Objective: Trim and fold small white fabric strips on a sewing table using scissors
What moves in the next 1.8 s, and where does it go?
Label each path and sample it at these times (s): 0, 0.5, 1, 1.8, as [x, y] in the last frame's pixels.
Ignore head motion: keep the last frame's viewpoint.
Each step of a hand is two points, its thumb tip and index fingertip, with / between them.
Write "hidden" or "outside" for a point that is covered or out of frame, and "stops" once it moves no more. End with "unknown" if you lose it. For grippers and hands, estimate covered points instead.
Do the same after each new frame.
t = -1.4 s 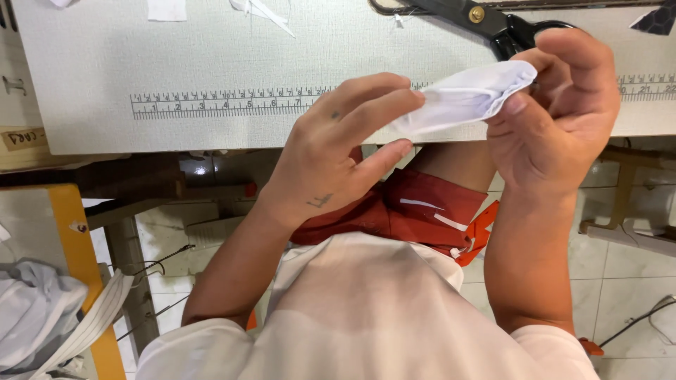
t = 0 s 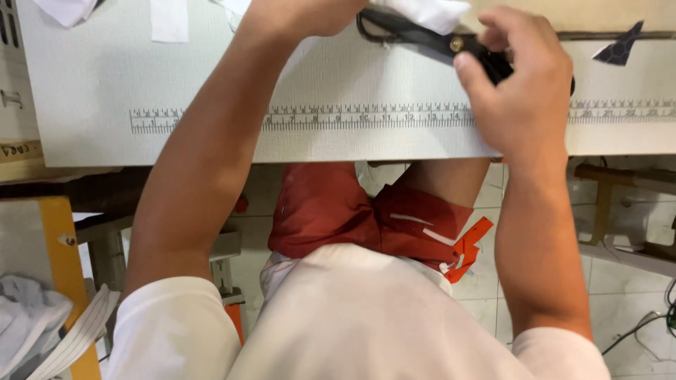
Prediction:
small white folded fabric piece: [431, 13] [386, 3] [406, 0] outside
black tailor's scissors: [461, 45] [561, 70] [575, 71] [575, 71]
left hand: [384, 12]/[380, 21] [370, 8]/[381, 20] outside outside
right hand: [466, 60]/[481, 19] [584, 77]/[573, 61] [424, 23]/outside [427, 19]/outside

